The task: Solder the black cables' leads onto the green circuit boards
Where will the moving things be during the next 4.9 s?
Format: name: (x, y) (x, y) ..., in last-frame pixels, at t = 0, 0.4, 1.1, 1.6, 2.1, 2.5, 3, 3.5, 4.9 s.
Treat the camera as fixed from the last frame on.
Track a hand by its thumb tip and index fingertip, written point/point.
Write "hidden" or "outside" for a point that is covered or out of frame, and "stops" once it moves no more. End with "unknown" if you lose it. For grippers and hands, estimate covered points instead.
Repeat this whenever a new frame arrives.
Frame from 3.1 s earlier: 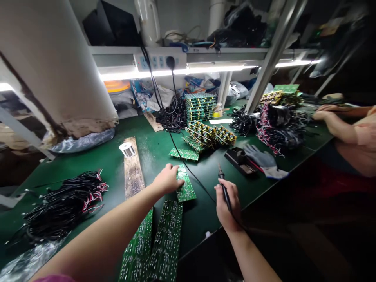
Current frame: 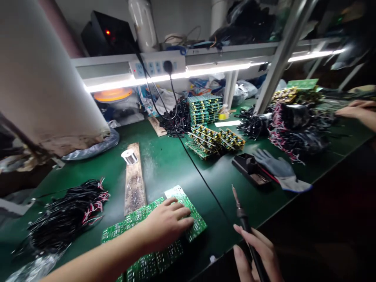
soldering iron: (246, 229) (198, 226) (202, 223) stops
green circuit board: (116, 239) (108, 272) (111, 262) stops
green circuit board: (187, 210) (183, 220) stops
small bunch of black cables: hidden hidden hidden hidden hidden (45, 245) (30, 267) (42, 256) (22, 271)
left hand: (184, 227)/(197, 223) (100, 247)/(94, 227) (70, 247)/(79, 231) (65, 215)/(62, 203) (96, 200)/(105, 185) (70, 198)/(83, 189) (73, 267)/(81, 260) (100, 241)/(101, 243) (67, 257)/(64, 271)
right hand: (237, 246)/(238, 231) (186, 232)/(189, 213) (192, 226)/(196, 211) (192, 224)/(197, 210) (191, 223)/(195, 210) (193, 223)/(196, 211) stops

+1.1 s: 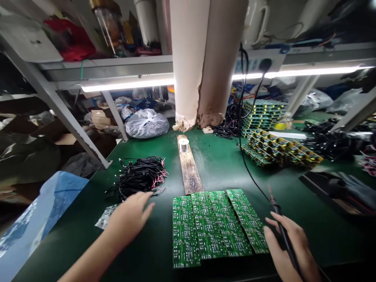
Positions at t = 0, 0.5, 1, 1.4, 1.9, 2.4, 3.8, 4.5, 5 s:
soldering iron: (282, 229) (282, 229) (281, 229) (282, 230) (281, 231) (282, 230) (282, 231) (282, 231) (267, 235)
small bunch of black cables: hidden hidden hidden (133, 196) (130, 207) (133, 203) (129, 207) (116, 205) (128, 217)
left hand: (153, 204)/(153, 194) (141, 179)/(135, 169) (162, 175)/(169, 164) (149, 166)/(154, 162) (156, 220)/(156, 217) (168, 208)/(166, 211) (154, 210)/(149, 220) (142, 209)/(140, 210) (145, 208)/(148, 210)

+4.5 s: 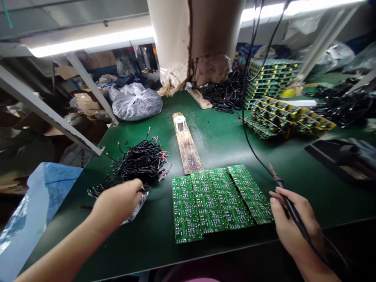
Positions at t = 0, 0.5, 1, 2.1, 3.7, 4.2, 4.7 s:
soldering iron: (288, 204) (274, 210) (253, 220) (182, 232) hidden hidden (231, 243)
small bunch of black cables: (112, 192) (125, 203) (126, 210) (127, 219) (129, 225) stops
left hand: (141, 193)/(139, 194) (142, 192)/(147, 193) (161, 208)/(162, 210) (161, 228)/(165, 231) (167, 242)/(170, 245) unknown

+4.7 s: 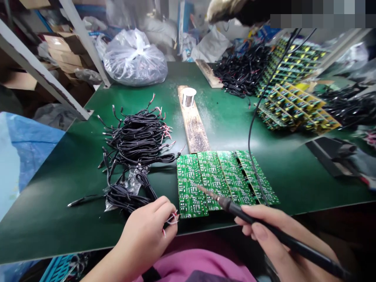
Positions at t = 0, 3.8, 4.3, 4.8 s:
soldering iron: (253, 222) hidden hidden (262, 250)

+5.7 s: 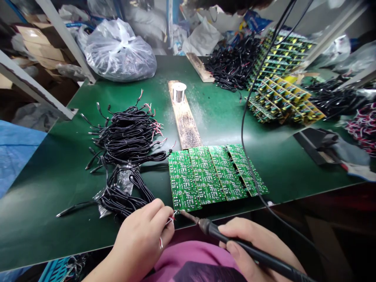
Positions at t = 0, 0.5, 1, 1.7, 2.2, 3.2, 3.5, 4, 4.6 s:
soldering iron: hidden hidden (246, 237) (242, 213) (236, 210) (234, 215) (229, 215) stops
small bunch of black cables: (122, 199) (122, 200) (120, 200) (118, 180) (114, 186) (116, 195) stops
left hand: (170, 216)/(171, 218) (170, 217)/(171, 218) (162, 214)/(163, 216) (156, 195)/(151, 201) (161, 191)/(164, 199) (164, 193)/(166, 196) stops

